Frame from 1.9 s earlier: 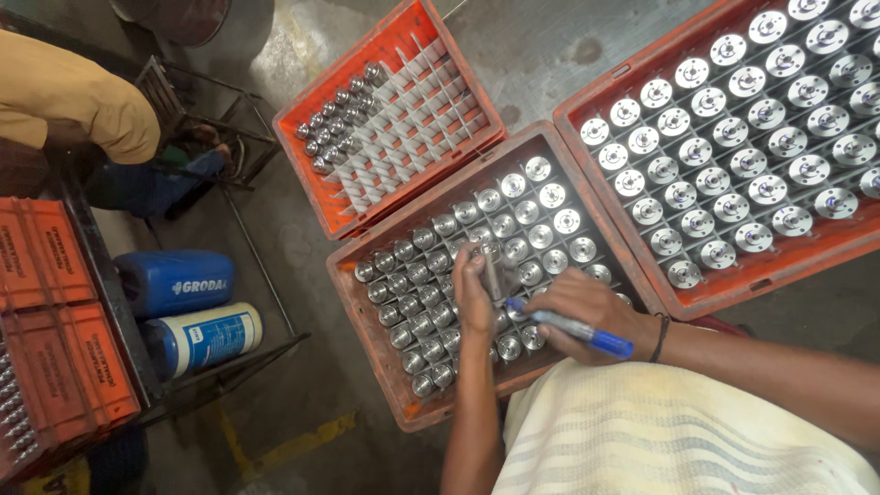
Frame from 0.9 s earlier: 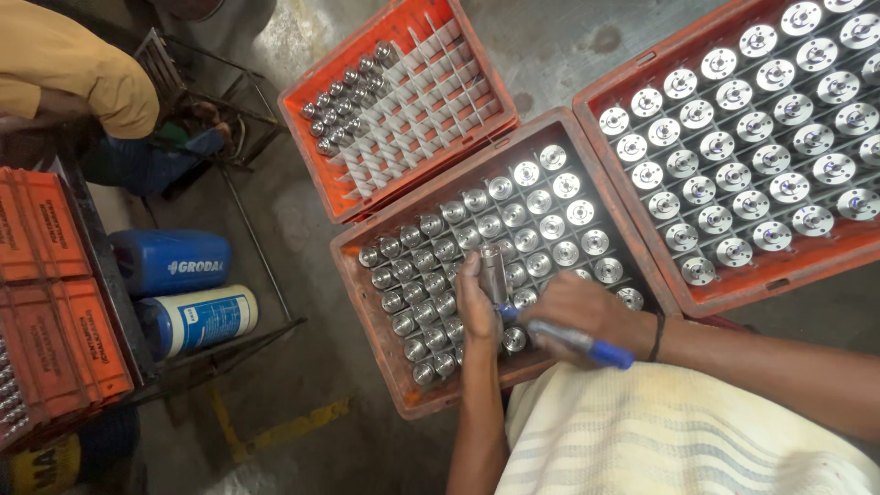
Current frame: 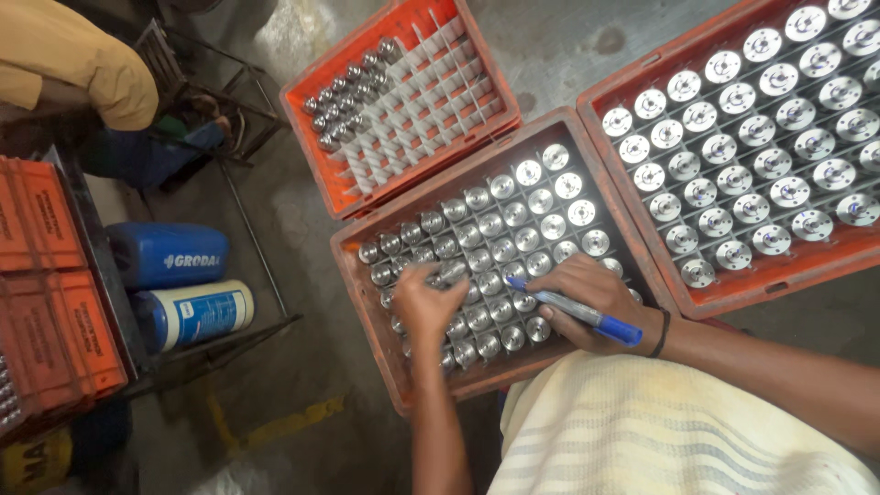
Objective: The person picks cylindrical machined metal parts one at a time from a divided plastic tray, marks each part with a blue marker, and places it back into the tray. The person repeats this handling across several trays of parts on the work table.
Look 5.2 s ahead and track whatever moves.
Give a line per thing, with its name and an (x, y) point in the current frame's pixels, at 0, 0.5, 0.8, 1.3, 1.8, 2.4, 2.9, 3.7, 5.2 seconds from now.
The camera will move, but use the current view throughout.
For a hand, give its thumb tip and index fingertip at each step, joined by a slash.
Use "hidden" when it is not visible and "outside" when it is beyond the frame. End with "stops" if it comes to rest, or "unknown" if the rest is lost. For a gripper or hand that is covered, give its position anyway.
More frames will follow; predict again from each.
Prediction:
blue marker pen: (575, 309) (558, 343) (558, 323) (563, 314) (544, 318) (551, 324) (561, 309) (557, 328) (552, 318)
cylindrical metal part: (448, 275) (482, 277) (476, 285) hidden hidden hidden hidden hidden hidden
cylindrical metal part: (445, 246) (445, 246) (445, 246) (445, 246) (473, 274) (450, 266) (449, 258) (446, 246) (446, 246)
cylindrical metal part: (432, 221) (432, 221) (432, 221) (432, 221) (432, 221) (432, 221) (429, 224) (475, 282) (433, 222)
cylindrical metal part: (411, 232) (411, 232) (411, 232) (411, 232) (411, 232) (411, 232) (411, 232) (411, 232) (477, 286)
left hand: (462, 275)/(433, 261) (453, 259)/(483, 254) (472, 268)/(467, 249) (462, 257)/(432, 245) (448, 257)/(470, 246) (457, 253)/(453, 246) (443, 225)/(416, 215) (477, 265)/(475, 245) (470, 263)/(471, 247)
right hand: (544, 311)/(532, 288) (520, 335)/(509, 320) (529, 328)/(517, 309) (532, 314)/(521, 294) (515, 321)/(496, 305) (523, 326)/(511, 310) (530, 309)/(518, 288) (527, 329)/(512, 311) (521, 325)/(509, 311)

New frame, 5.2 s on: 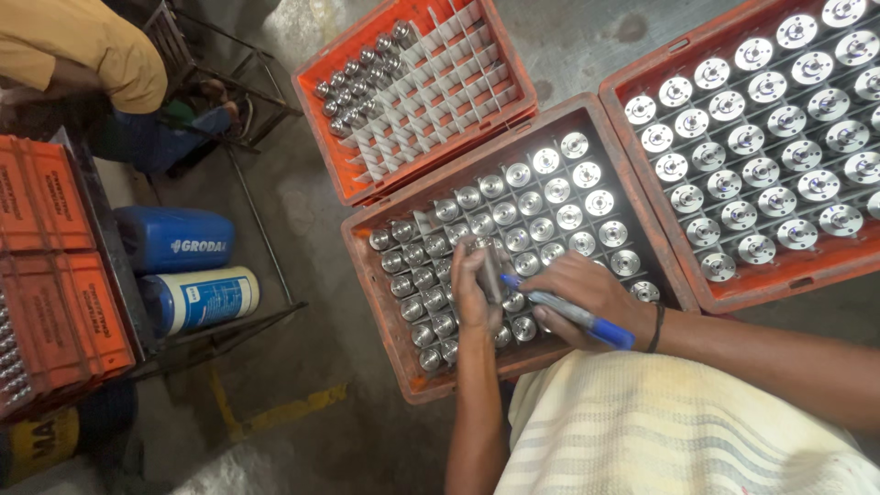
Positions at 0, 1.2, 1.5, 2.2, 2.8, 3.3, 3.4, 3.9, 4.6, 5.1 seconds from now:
blue marker pen: (567, 309) (577, 301) (552, 309) (561, 308) (553, 333) (555, 337) (557, 321) (559, 312) (556, 337) (557, 317)
cylindrical metal part: (490, 275) (424, 220) stops
cylindrical metal part: (436, 245) (409, 253) (478, 266) (430, 252) (437, 244) stops
cylindrical metal part: hidden hidden hidden hidden (423, 271) (478, 285) (477, 283) (448, 268) stops
cylindrical metal part: (424, 276) (424, 276) (424, 276) (424, 276) (424, 276) (424, 276) (424, 276) (424, 276) (477, 281) (422, 283)
left hand: (482, 252)/(483, 236) (409, 243)/(394, 231) (449, 250)/(473, 238) (441, 257)/(425, 243) (402, 269)/(419, 249) (475, 266)/(469, 250) (468, 274)/(470, 253) (443, 295)/(409, 275) (455, 273)/(469, 260) (436, 280)/(423, 273)
right hand: (535, 316)/(523, 301) (544, 304)/(532, 283) (519, 315)/(506, 301) (532, 311)/(520, 292) (529, 330)/(513, 312) (529, 332)/(517, 318) (528, 327)/(515, 311) (532, 314)/(519, 296) (526, 340)/(510, 325) (528, 321)/(514, 305)

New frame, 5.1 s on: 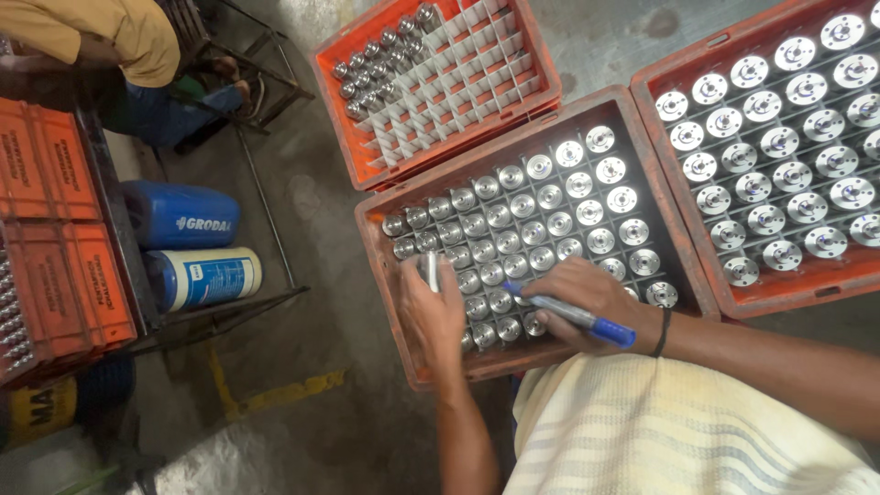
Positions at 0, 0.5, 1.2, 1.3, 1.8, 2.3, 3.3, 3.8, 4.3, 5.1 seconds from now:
blue marker pen: (571, 312) (576, 300) (562, 328) (568, 314) (568, 304) (574, 287) (565, 301) (563, 322) (574, 293) (556, 302)
cylindrical metal part: (428, 241) (420, 244) (486, 273) (484, 275) (413, 244) (417, 243) (427, 240) stops
cylindrical metal part: (417, 217) (417, 217) (417, 217) (417, 217) (417, 217) (405, 221) (494, 260) (484, 268) (416, 215) (416, 215)
cylindrical metal part: (393, 226) (393, 226) (393, 226) (393, 226) (393, 226) (393, 226) (393, 226) (393, 226) (391, 226) (483, 263)
left hand: (446, 269)/(433, 261) (431, 247)/(407, 232) (479, 252)/(475, 241) (481, 255)/(484, 242) (426, 239)/(406, 226) (382, 224)/(384, 209) (465, 239)/(492, 238) (469, 244)/(479, 225) (413, 238)/(389, 214) (461, 244)/(488, 237)
right hand: (540, 315)/(527, 298) (546, 302)/(535, 282) (540, 321)/(523, 305) (537, 319)/(522, 305) (538, 304)/(526, 283) (547, 288)/(536, 267) (540, 304)/(527, 283) (542, 317)/(528, 304) (548, 294)/(538, 274) (527, 311)/(514, 297)

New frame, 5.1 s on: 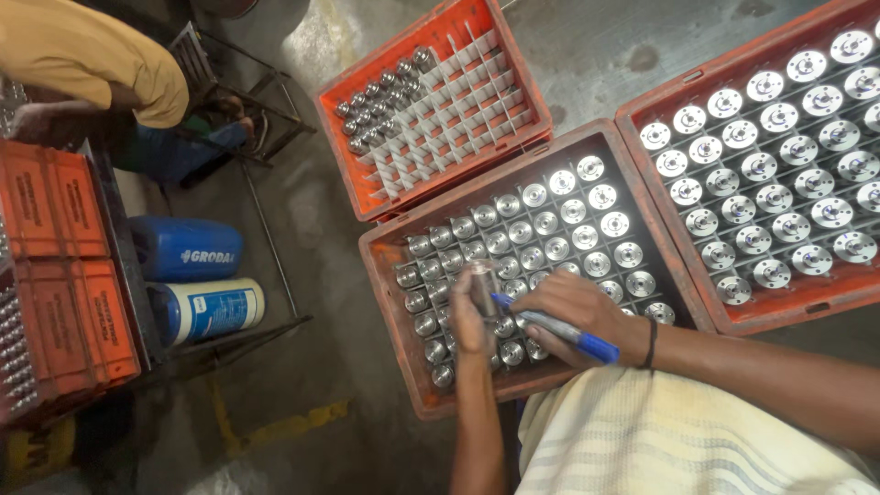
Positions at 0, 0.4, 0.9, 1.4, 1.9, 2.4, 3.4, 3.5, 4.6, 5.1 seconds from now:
blue marker pen: (557, 326) (570, 331) (567, 325) (553, 347) (555, 350) (559, 330) (556, 353) (556, 338) (726, 271) (691, 322)
cylindrical metal part: (484, 289) (489, 298) (397, 251) stops
cylindrical metal part: (407, 275) (407, 275) (383, 275) (406, 299) (481, 300) (407, 275) stops
cylindrical metal part: (415, 300) (415, 300) (415, 300) (415, 300) (415, 300) (390, 292) (484, 305) (480, 305) (412, 298) (412, 298)
cylindrical metal part: hidden hidden hidden hidden (595, 263) (595, 263) (595, 263) (595, 263) (595, 263) (580, 274)
left hand: (462, 271)/(488, 264) (480, 281)/(482, 262) (399, 264)/(377, 249) (373, 296)/(388, 268) (478, 279)/(471, 267) (400, 288)/(389, 272) (468, 287)/(470, 271) (466, 289)/(472, 276) (583, 275)/(548, 259) (532, 258)/(557, 246)
right hand: (529, 335)/(516, 322) (542, 339)/(529, 326) (542, 329)/(529, 308) (531, 345)/(517, 329) (531, 341)/(517, 331) (534, 332)/(521, 315) (534, 348)/(521, 336) (532, 351)/(519, 337) (692, 270)/(676, 251) (662, 321)/(644, 305)

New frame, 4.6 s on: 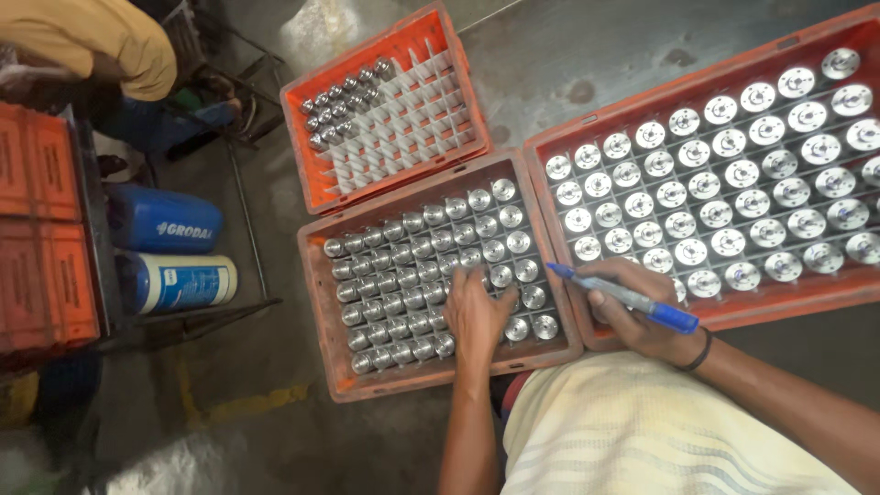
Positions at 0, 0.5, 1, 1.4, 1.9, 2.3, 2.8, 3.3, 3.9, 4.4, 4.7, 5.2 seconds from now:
blue marker pen: (623, 296) (585, 338) (582, 321) (604, 295) (584, 334) (585, 332) (608, 295) (592, 309) (586, 307) (598, 292) (603, 287) (605, 283)
cylindrical metal part: (500, 276) (494, 285) (499, 297) (491, 282) hidden hidden hidden (494, 279) hidden hidden hidden hidden
cylindrical metal part: (525, 269) (525, 269) (525, 269) (525, 269) (494, 277) (501, 288) (517, 272) (517, 272) hidden hidden hidden hidden
cylindrical metal part: (494, 250) (494, 250) (494, 250) (494, 250) (494, 250) (494, 250) (494, 250) (466, 258) (499, 281) (484, 256) (465, 264) hidden
left hand: (515, 286)/(486, 268) (465, 266)/(491, 257) (484, 280)/(485, 261) (503, 291)/(483, 271) (465, 263)/(481, 249) (492, 271)/(483, 255) (512, 296)/(493, 272) (452, 265)/(454, 241) (486, 266)/(490, 248) (506, 268)/(478, 242) (484, 249)/(478, 245) (511, 259)/(491, 242)
right hand: (595, 292)/(584, 273) (562, 335)/(547, 319) (562, 330)/(545, 312) (577, 300)/(564, 281) (560, 327)/(546, 312) (561, 325)/(549, 312) (579, 295)/(568, 278) (568, 308)/(553, 291) (561, 314)/(548, 300) (569, 294)/(559, 276) (576, 291)/(563, 271) (579, 287)/(566, 268)

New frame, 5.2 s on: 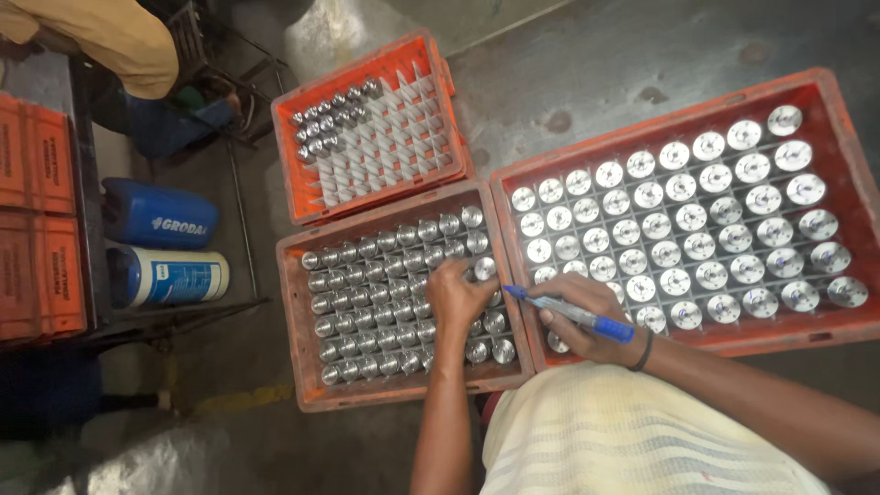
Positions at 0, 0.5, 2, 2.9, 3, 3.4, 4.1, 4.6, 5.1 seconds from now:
blue marker pen: (571, 311) (548, 318) (540, 332) (557, 320) (557, 318) (545, 339) (552, 331) (555, 316) (544, 334)
cylindrical metal part: (455, 249) (455, 249) (465, 275) (453, 254) hidden hidden hidden hidden hidden
cylindrical metal part: (477, 242) (477, 242) (477, 242) (477, 242) (477, 242) (463, 267) (468, 273) (477, 243) (477, 243)
cylindrical metal part: (450, 224) (450, 224) (450, 224) (450, 224) (450, 224) (450, 224) (450, 224) (444, 227) (477, 278)
left hand: (490, 278)/(472, 260) (462, 267)/(463, 251) (440, 250)/(471, 253) (464, 257)/(446, 238) (485, 261)/(463, 239) (441, 249)/(464, 241) (471, 256)/(475, 249) (457, 236)/(431, 219) (455, 260)/(482, 256)
right hand: (546, 313)/(535, 294) (526, 328)/(513, 312) (521, 329)/(508, 312) (531, 318)/(523, 304) (532, 318)/(521, 304) (526, 333)/(513, 316) (530, 328)/(519, 313) (532, 315)/(523, 298) (522, 325)/(513, 313)

